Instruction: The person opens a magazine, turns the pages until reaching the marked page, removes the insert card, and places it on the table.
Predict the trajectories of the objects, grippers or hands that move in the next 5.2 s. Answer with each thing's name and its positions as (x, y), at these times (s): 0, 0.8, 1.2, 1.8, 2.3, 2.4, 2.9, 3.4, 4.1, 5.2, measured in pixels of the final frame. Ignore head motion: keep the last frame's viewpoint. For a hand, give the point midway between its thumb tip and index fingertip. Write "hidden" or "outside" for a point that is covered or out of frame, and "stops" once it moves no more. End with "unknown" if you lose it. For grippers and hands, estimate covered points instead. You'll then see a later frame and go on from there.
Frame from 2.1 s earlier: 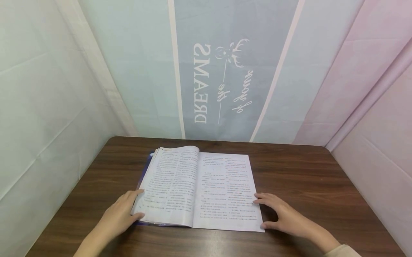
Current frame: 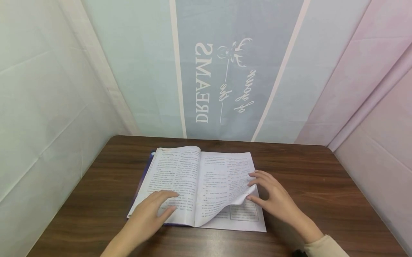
left hand: (179, 204) (213, 199) (218, 195) (210, 189) (193, 186) (190, 186) (172, 188) (159, 193) (148, 203) (147, 209)
right hand: (252, 195) (235, 186) (228, 186) (229, 180) (236, 183) (238, 185) (247, 194) (254, 203) (260, 218) (259, 213)

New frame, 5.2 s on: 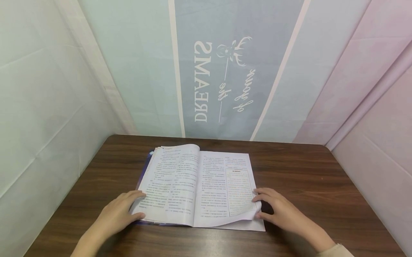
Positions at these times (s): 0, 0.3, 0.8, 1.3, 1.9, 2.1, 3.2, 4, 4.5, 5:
left hand: (146, 208) (153, 200) (180, 198) (209, 199) (213, 195) (208, 194) (157, 187) (142, 197) (143, 209) (143, 211)
right hand: (258, 212) (256, 207) (248, 195) (232, 188) (221, 186) (222, 185) (246, 199) (259, 216) stops

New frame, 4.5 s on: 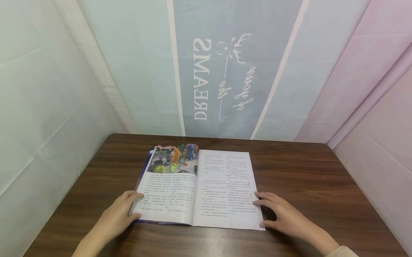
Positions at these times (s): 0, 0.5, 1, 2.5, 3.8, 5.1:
left hand: (143, 208) (143, 211) (148, 210) (218, 198) (188, 180) (150, 194)
right hand: (261, 217) (261, 215) (260, 210) (234, 180) (234, 179) (255, 202)

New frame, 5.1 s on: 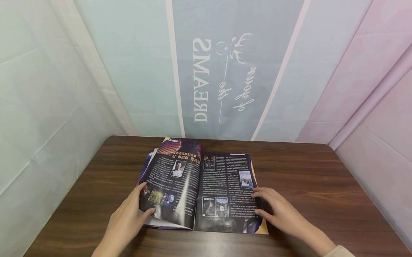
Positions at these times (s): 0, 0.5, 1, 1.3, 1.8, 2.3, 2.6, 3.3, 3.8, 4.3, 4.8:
left hand: (150, 199) (148, 209) (147, 215) (147, 213) (165, 205) (188, 202) (201, 203) (215, 199) (201, 187) (175, 182) (160, 185)
right hand: (257, 206) (261, 218) (261, 217) (260, 215) (257, 208) (252, 199) (245, 192) (223, 186) (227, 177) (237, 182) (250, 193)

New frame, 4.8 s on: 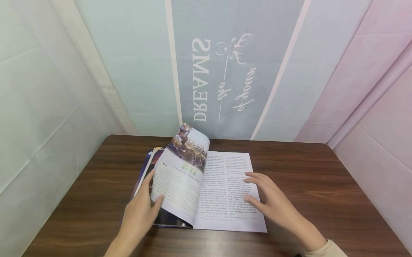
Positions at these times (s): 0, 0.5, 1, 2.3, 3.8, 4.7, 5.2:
left hand: (160, 186) (151, 194) (145, 206) (146, 210) (211, 199) (210, 192) (189, 187)
right hand: (249, 193) (256, 204) (261, 216) (260, 213) (236, 185) (227, 184) (238, 190)

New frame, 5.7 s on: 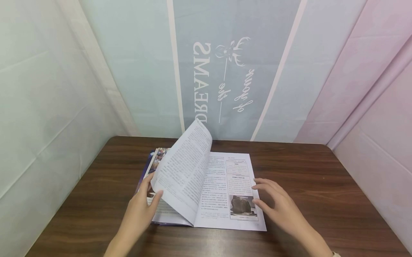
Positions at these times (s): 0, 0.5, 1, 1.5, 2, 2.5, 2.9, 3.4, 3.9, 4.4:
left hand: (160, 185) (145, 189) (143, 197) (142, 206) (141, 209) (142, 208) (146, 203) (176, 198) (207, 198) (218, 195)
right hand: (257, 197) (264, 206) (264, 215) (264, 218) (263, 217) (258, 212) (256, 205) (251, 197) (238, 190) (223, 188)

